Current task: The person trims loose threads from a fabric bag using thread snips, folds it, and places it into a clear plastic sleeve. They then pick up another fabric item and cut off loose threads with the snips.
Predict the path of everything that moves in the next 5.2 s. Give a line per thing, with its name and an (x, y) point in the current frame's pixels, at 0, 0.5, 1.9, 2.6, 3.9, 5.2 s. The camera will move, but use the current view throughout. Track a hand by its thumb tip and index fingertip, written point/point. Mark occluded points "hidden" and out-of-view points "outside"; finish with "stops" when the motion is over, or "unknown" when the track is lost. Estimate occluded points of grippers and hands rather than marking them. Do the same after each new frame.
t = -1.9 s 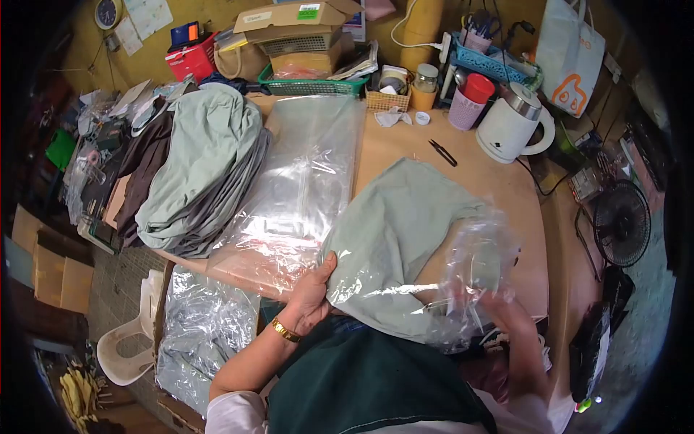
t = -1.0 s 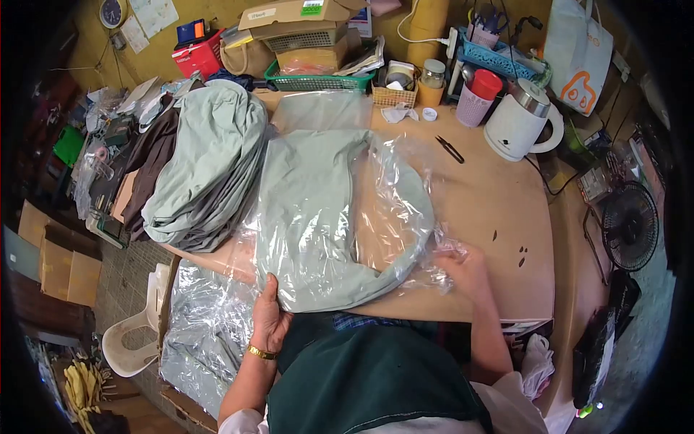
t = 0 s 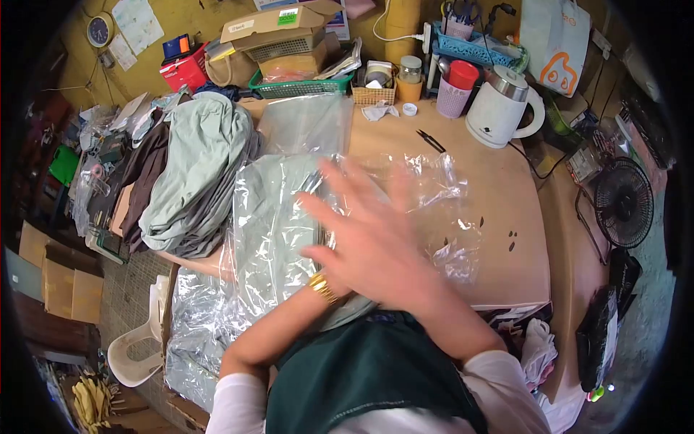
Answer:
pale green fabric shoulder bag: (291, 233) (311, 241) (307, 233) (307, 233) (314, 237) (311, 225)
clear plastic sleeve: (347, 230) (348, 234) (366, 232) (365, 231) (353, 226) (359, 221)
left hand: (393, 263)/(387, 215) (268, 149)/(261, 157) (177, 208)/(175, 175) (299, 206)/(274, 162) (288, 215)/(267, 187) (301, 183)/(281, 160)
right hand: (368, 219)/(375, 171) (442, 154)/(452, 162) (477, 254)/(481, 256) (484, 247)/(489, 233) (462, 165)/(466, 164) (485, 203)/(486, 201)

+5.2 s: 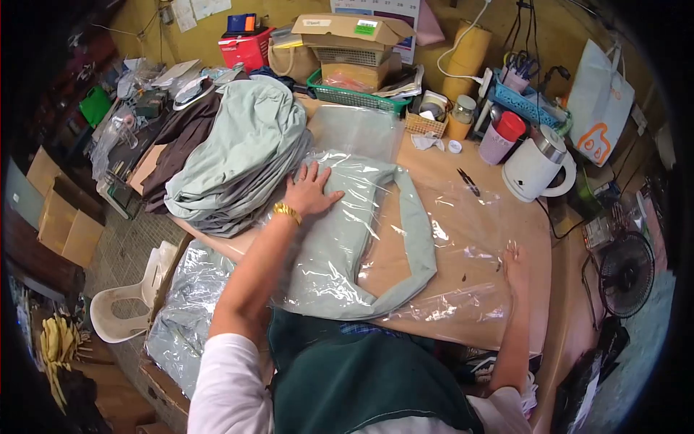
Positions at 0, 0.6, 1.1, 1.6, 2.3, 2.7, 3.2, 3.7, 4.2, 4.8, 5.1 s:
pale green fabric shoulder bag: (342, 233) (343, 239) (336, 241) (336, 248) (323, 226) (317, 235) (322, 235) (319, 224) (322, 233) stops
clear plastic sleeve: (390, 241) (390, 214) (382, 201) (385, 213) (354, 244) (345, 247) (352, 246) (343, 237) (338, 243) (345, 241) (344, 242)
left hand: (346, 191)/(330, 164) (312, 123)/(295, 108) (255, 97)/(242, 86) (277, 36)/(292, 31) (408, 224)/(421, 190) (389, 238)/(409, 227) (403, 235)/(404, 235) (398, 266)/(393, 248) (405, 260)/(406, 242) (397, 248)/(397, 240) (402, 265)/(405, 253)
right hand: (506, 250)/(507, 248) (522, 228)/(526, 218) (525, 196)/(536, 192) (568, 200)/(557, 205) (465, 190)/(471, 182) (429, 197)/(428, 195) (439, 191)/(414, 196) (389, 256)/(391, 246) (419, 237)/(415, 234) (421, 252)/(429, 249) (409, 251)/(415, 244)

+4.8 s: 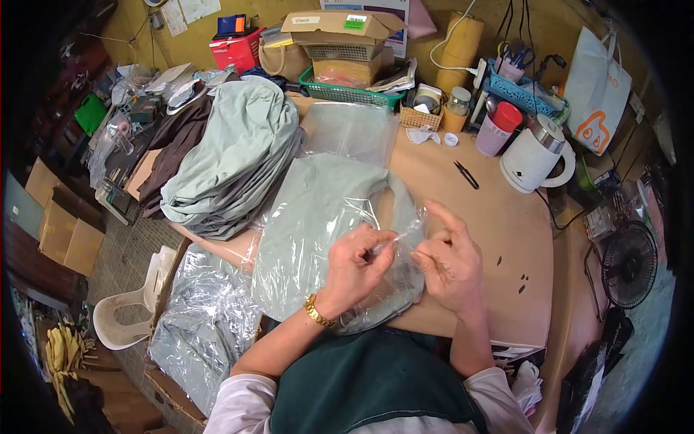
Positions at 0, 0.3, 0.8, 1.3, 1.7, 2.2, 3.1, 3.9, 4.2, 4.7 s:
pale green fabric shoulder bag: (320, 228) (318, 231) (312, 230) (313, 231) (406, 232) (455, 242) (457, 237) (443, 239) (440, 243) (439, 245)
clear plastic sleeve: (338, 241) (337, 241) (328, 242) (329, 241) (423, 198) (409, 240) (390, 238) (386, 236) (398, 235) (398, 235)
left hand: (392, 246)/(392, 238) (398, 263)/(401, 251) (396, 263)/(395, 249) (396, 267)/(394, 258) (486, 82)/(478, 61) (293, 223)/(291, 211) (257, 196)/(251, 207) (310, 233)/(311, 207) (365, 210)/(353, 183) (301, 185)/(288, 172)
right hand: (416, 249)/(424, 246) (405, 249)/(410, 241) (408, 260)/(407, 263) (421, 249)/(417, 253) (457, 218)/(454, 204) (494, 235)/(499, 212) (434, 198)/(444, 181) (446, 179)/(444, 176) (432, 200)/(438, 180) (427, 202)/(436, 180)

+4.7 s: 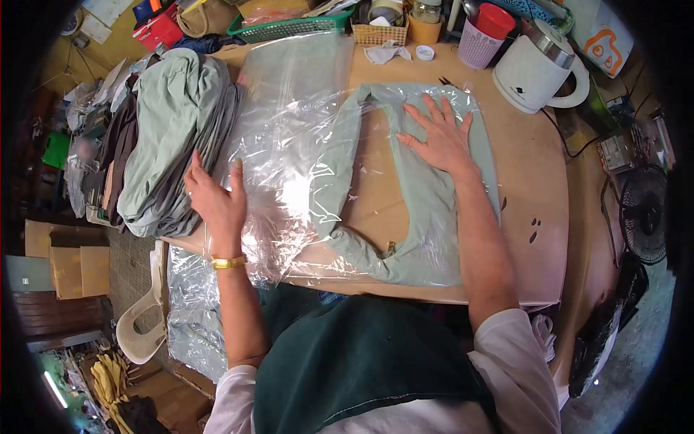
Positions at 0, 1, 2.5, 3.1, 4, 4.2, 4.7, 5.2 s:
pale green fabric shoulder bag: (425, 190) (393, 204) (182, 364) (188, 333) (194, 331) stops
clear plastic sleeve: (367, 190) (329, 209) (186, 342) (196, 316) stops
pale green bag with brown lining out: (171, 132) (171, 132) (171, 132) (171, 132) (167, 111) (170, 104) (358, 217) (359, 208)
black thread snips: (448, 84) (448, 84) (448, 84) (448, 84) (439, 85) (447, 3) (448, 73) (444, 112)
left hand: (230, 161)/(213, 151) (245, 202)/(200, 178) (212, 365)/(186, 367) (230, 296)/(205, 282) (114, 149)/(116, 148) (159, 128)/(161, 115) (320, 259)/(311, 215) (405, 125)/(400, 119)
right hand: (402, 138)/(411, 107) (425, 124)/(417, 102) (207, 317)/(191, 304) (207, 350)/(200, 330) (442, 85)/(442, 85) (432, 19)/(422, 39) (433, 214)/(425, 195) (440, 107)/(433, 109)

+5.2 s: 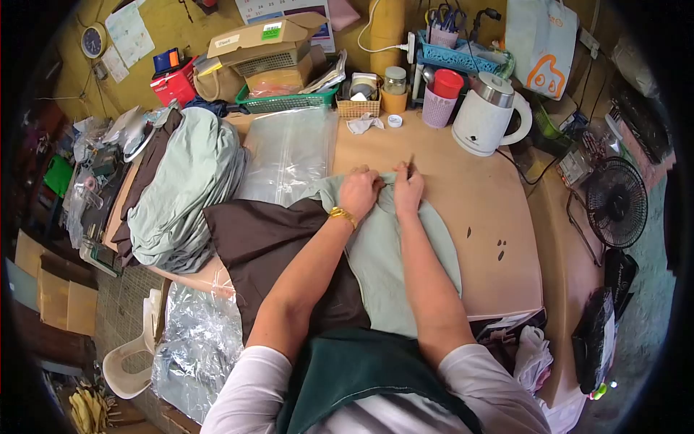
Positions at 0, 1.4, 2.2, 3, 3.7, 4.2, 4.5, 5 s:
pale green bag with brown lining out: (347, 260) (366, 254) (364, 261) (365, 259) (363, 257) (329, 251) (339, 265) (346, 271)
black thread snips: (410, 166) (326, 163) (345, 181) (336, 195) (247, 232) (220, 276) (223, 273) (215, 264)
left hand: (379, 179)/(375, 175) (271, 300)/(267, 296) (195, 263)/(203, 268) (173, 291)/(177, 297) (235, 237)/(238, 229) (193, 288)/(201, 283) (194, 288)/(202, 283) (196, 281)/(211, 275)
right hand: (406, 162)/(401, 165) (323, 167)/(327, 165) (334, 184)/(337, 185) (329, 196)/(334, 194) (245, 243)/(247, 235) (216, 275)/(224, 276) (219, 276)/(223, 272) (220, 273)/(211, 250)

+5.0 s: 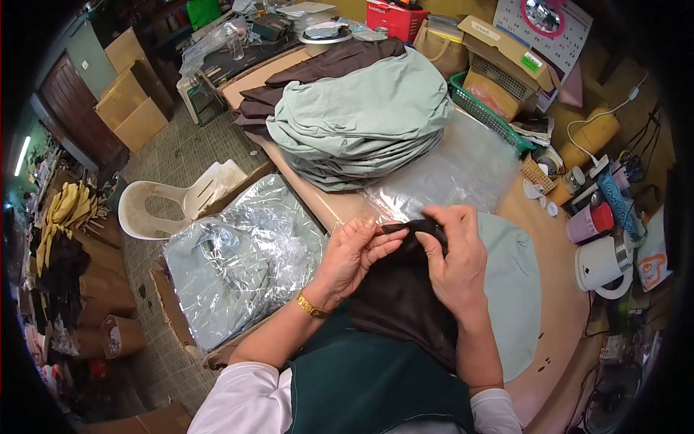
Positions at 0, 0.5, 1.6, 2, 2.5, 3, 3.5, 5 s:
pale green bag with brown lining out: (445, 293) (455, 299) (452, 270) (463, 273) (469, 273) (478, 273) (475, 275) (502, 282)
black thread snips: (425, 227) (418, 234) (449, 232) (462, 236) (411, 253) (426, 253) (431, 260) (482, 229)
left hand: (370, 217)/(388, 224) (391, 223)/(398, 240) (319, 199)/(324, 204) (378, 257)/(369, 267) (388, 248)/(381, 259) (396, 246)/(390, 258) (395, 242)/(389, 254) (375, 215)/(376, 218)
right hand: (417, 236)/(432, 211) (423, 243)/(425, 237) (448, 233)/(453, 214) (453, 234)/(461, 221) (413, 262)/(421, 250) (425, 261)/(436, 249) (431, 262)/(446, 248) (481, 230)/(483, 217)

